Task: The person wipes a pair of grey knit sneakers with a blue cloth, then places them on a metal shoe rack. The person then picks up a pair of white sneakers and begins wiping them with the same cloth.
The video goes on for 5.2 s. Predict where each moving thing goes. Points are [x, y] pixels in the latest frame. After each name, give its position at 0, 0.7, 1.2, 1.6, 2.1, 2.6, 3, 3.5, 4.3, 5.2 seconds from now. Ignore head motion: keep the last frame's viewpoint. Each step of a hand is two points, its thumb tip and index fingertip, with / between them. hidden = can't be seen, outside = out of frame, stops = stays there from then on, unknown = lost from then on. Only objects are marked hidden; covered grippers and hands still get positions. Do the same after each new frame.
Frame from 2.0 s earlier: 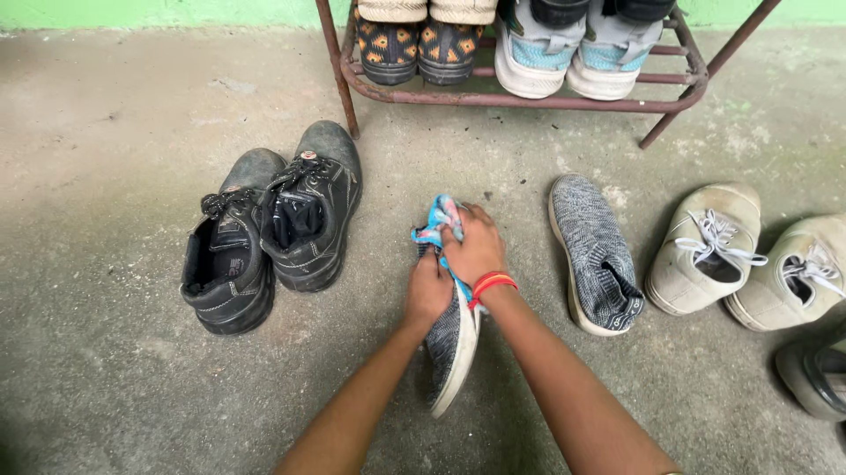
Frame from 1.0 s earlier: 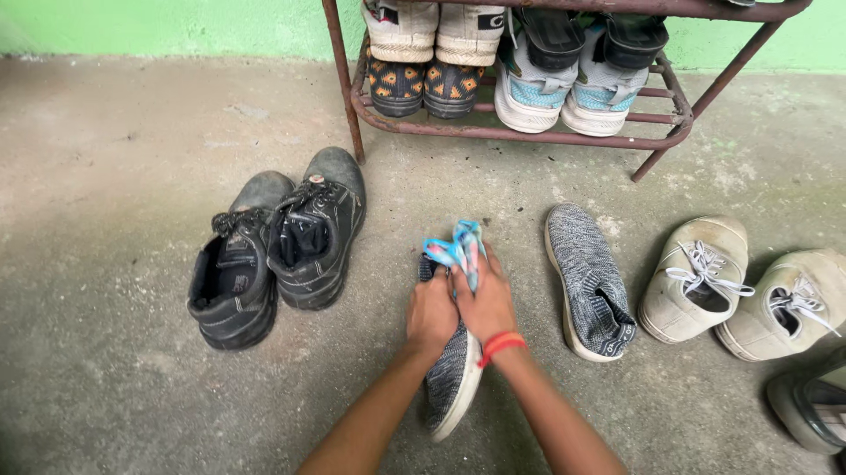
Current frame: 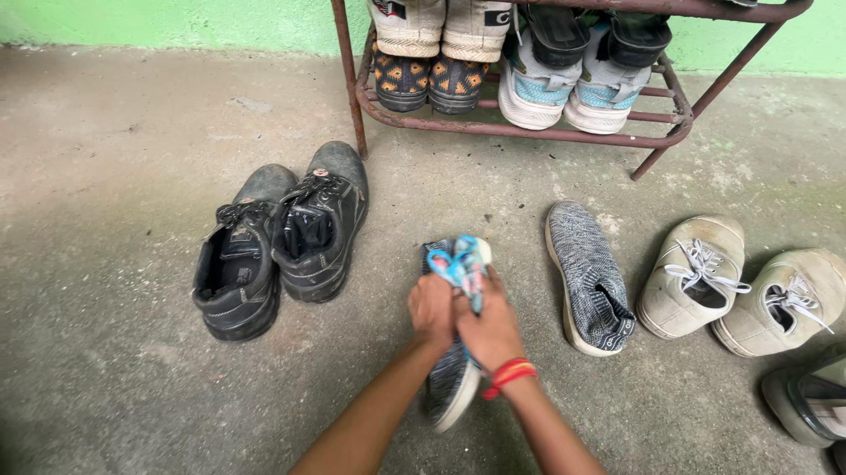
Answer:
grey knit sneaker: [452, 340] [465, 313] [470, 316] [466, 318] [468, 317] [458, 310] [440, 289] [433, 289] [439, 296] [439, 296]
grey knit sneaker: [588, 277] [588, 277] [588, 277] [588, 277] [588, 277] [588, 277] [586, 280] [527, 309] [533, 319] [529, 311]
blue patterned cloth: [460, 267] [481, 268] [511, 277] [499, 274] [489, 287] [511, 276] [560, 273] [535, 269] [534, 259] [547, 279]
left hand: [457, 288]/[448, 292] [436, 270]/[433, 275] [503, 317]/[472, 280] [503, 351]/[477, 285] [497, 351]/[471, 289] [486, 339]/[472, 293] [472, 305]/[439, 269] [495, 281]/[472, 253] [517, 325]/[523, 281] [515, 310]/[517, 287]
right hand: [459, 292]/[466, 269] [515, 288]/[490, 255] [519, 280]/[521, 293] [516, 289]/[523, 271] [509, 306]/[508, 283] [529, 315]/[535, 277] [565, 305]/[587, 267] [517, 287]/[527, 288] [532, 281]/[549, 246] [536, 310]/[563, 277]

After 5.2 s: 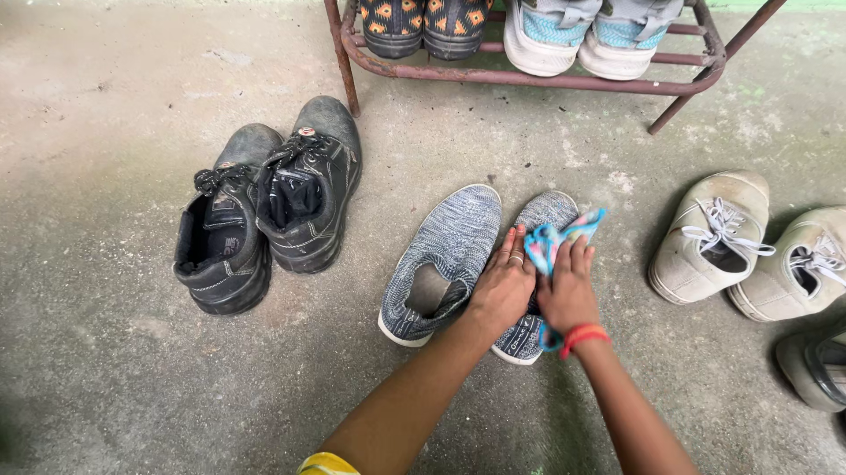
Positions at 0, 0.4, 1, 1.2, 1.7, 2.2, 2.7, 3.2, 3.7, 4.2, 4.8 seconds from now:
blue patterned cloth: [555, 241] [557, 224] [545, 227] [539, 221] [535, 229] [516, 231] [519, 215] [539, 252] [546, 214] [545, 221] [537, 244]
left hand: [521, 275]/[523, 251] [516, 272]/[521, 236] [512, 281]/[515, 235] [515, 272]/[519, 233] [513, 275]/[515, 260] [516, 282]/[527, 267] [515, 271]/[521, 257] stops
right hand: [542, 273]/[572, 239] [545, 241]/[587, 210] [535, 257]/[542, 230] [533, 246]/[550, 211] [529, 262]/[538, 229] [530, 266]/[510, 235] [521, 239]/[519, 211] [533, 278]/[549, 244] [538, 239]/[570, 201] [539, 248]/[567, 210] [537, 272]/[538, 240]

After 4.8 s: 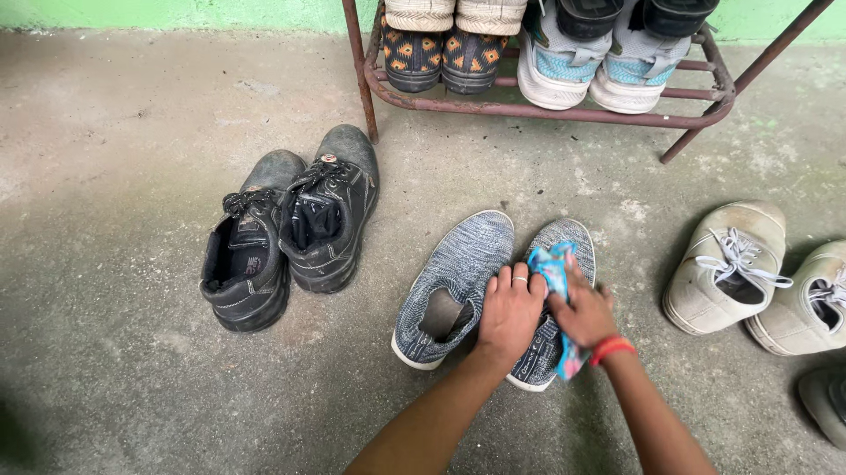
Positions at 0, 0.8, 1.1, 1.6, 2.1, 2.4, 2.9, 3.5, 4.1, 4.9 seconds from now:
blue patterned cloth: [553, 270] [561, 257] [558, 248] [555, 232] [530, 261] [533, 227] [548, 270] [547, 262] [597, 307] [576, 257]
left hand: [531, 294]/[531, 288] [528, 295]/[529, 288] [526, 296]/[528, 287] [526, 295]/[529, 286] [527, 296]/[529, 287] [525, 297]/[528, 288] [529, 297]/[530, 284] [525, 297]/[526, 284] [560, 332]/[538, 335] [555, 240]/[557, 253]
right hand: [553, 298]/[554, 267] [551, 284]/[583, 254] [550, 268]/[570, 248] [549, 254]/[571, 225] [533, 284]/[520, 253] [539, 250]/[550, 217] [547, 306]/[560, 267] [557, 292]/[571, 255] [601, 318]/[586, 311] [576, 281]/[576, 255]

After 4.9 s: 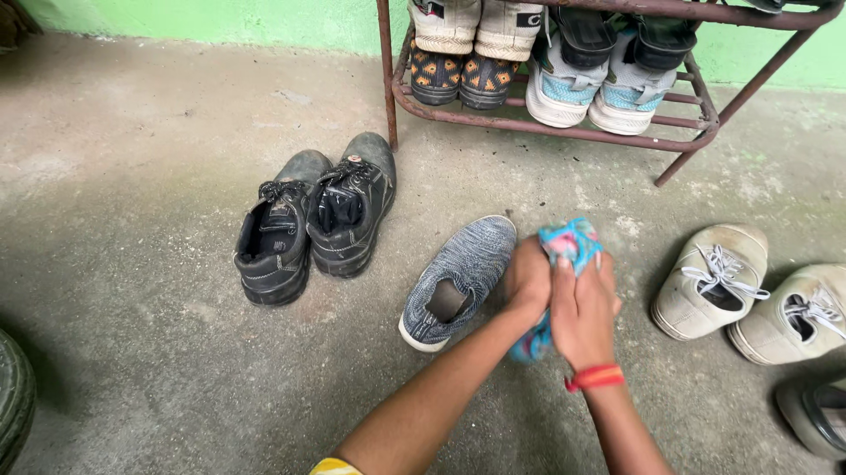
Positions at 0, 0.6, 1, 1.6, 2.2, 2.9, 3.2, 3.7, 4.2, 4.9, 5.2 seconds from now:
grey knit sneaker: [545, 288] [522, 257] [512, 273] [508, 271] [517, 264] [511, 275] [515, 269] [511, 281] [514, 272] [573, 247] [601, 242]
blue patterned cloth: [568, 248] [492, 249] [549, 225] [498, 249] [474, 241] [518, 236] [475, 254] [535, 234] [504, 245] [606, 213] [647, 183]
left hand: [553, 238]/[554, 252] [481, 251]/[478, 254] [480, 255]/[475, 265] [475, 264]/[470, 270] [473, 258]/[468, 265] [480, 266]/[475, 276] [470, 265]/[466, 269] [482, 268]/[477, 278] [484, 268]/[479, 271] [575, 204]/[576, 223] [630, 209]/[621, 205]
right hand: [567, 269]/[569, 248] [491, 257]/[511, 250] [552, 220]/[581, 216] [498, 254]/[521, 241] [464, 269]/[476, 248] [523, 242]/[536, 241] [480, 276]/[496, 257] [547, 242]/[563, 234] [513, 263]/[523, 257] [595, 225]/[607, 216] [641, 193]/[644, 191]

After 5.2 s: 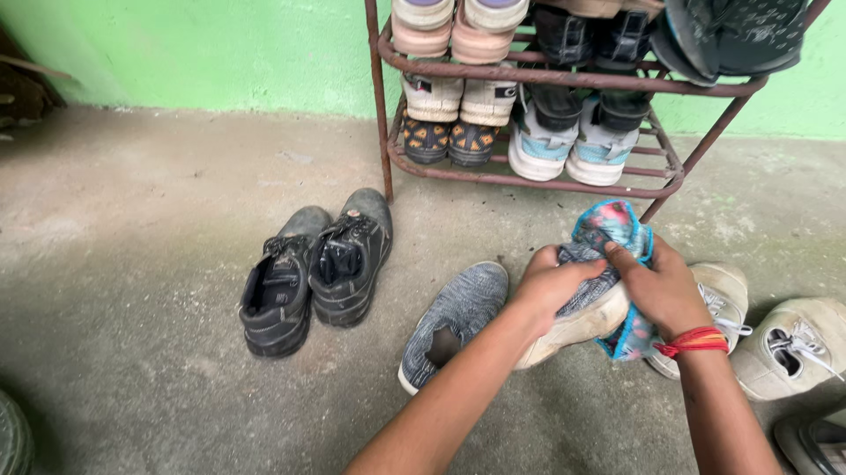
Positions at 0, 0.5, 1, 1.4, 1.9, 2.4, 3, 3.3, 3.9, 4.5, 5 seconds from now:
grey knit sneaker: [582, 293] [541, 313] [554, 301] [546, 311] [545, 305] [531, 309] [534, 302] [534, 305] [549, 304] [565, 306] [555, 307]
blue patterned cloth: [617, 237] [544, 232] [561, 245] [557, 226] [550, 231] [534, 227] [536, 222] [535, 220] [543, 215] [567, 224] [568, 222]
left hand: [604, 262]/[597, 258] [557, 240]/[558, 240] [552, 242]/[568, 254] [562, 249]/[561, 247] [541, 238]/[550, 241] [543, 246]/[535, 240] [525, 236]/[527, 244] [525, 246]/[524, 235] [541, 235]/[541, 241] [567, 243]/[561, 247] [565, 245]/[560, 241]
right hand: [613, 247]/[616, 244] [558, 246]/[567, 229] [554, 211]/[574, 221] [568, 247]/[581, 240] [549, 212]/[560, 218] [542, 265]/[552, 242] [539, 206]/[546, 212] [544, 250]/[554, 232] [554, 203]/[562, 212] [572, 202]/[596, 217] [572, 255]/[585, 237]

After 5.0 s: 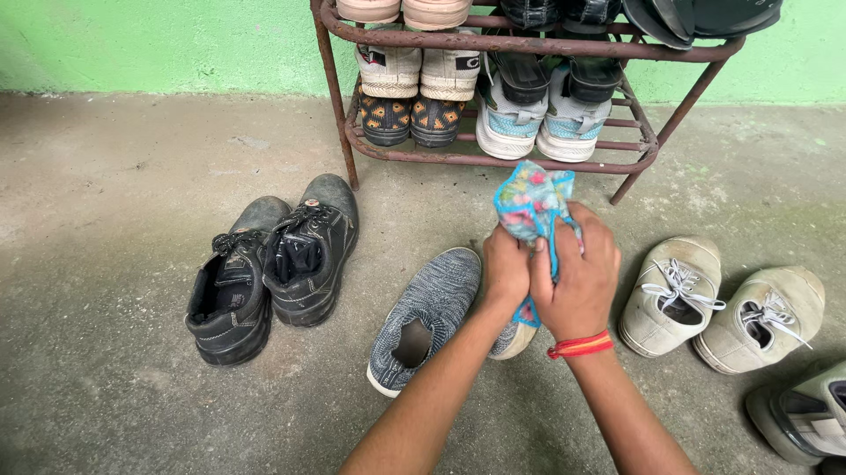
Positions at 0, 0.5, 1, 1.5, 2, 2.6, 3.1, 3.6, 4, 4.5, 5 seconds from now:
grey knit sneaker: [525, 293] [518, 292] [523, 317] [481, 360] [479, 362] [483, 355] [481, 357] [485, 355] [490, 354] [586, 332] [505, 348]
blue patterned cloth: [534, 206] [519, 207] [617, 208] [491, 289] [500, 287] [500, 277] [487, 273] [488, 283] [531, 269] [594, 275] [538, 318]
left hand: [533, 228]/[528, 224] [516, 224]/[514, 222] [539, 294]/[529, 272] [485, 326]/[482, 328] [489, 327]/[482, 324] [483, 315]/[477, 321] [482, 315]/[475, 317] [488, 319]/[480, 318] [491, 318]/[488, 327] [555, 277]/[550, 286] [506, 338]/[513, 340]
right hand: [538, 240]/[551, 220] [521, 209]/[540, 201] [627, 202]/[632, 216] [489, 319]/[504, 289] [485, 332]/[508, 302] [497, 309]/[505, 293] [493, 292]/[504, 272] [480, 326]/[492, 303] [531, 281]/[542, 285] [589, 296]/[622, 276] [537, 363]/[545, 294]

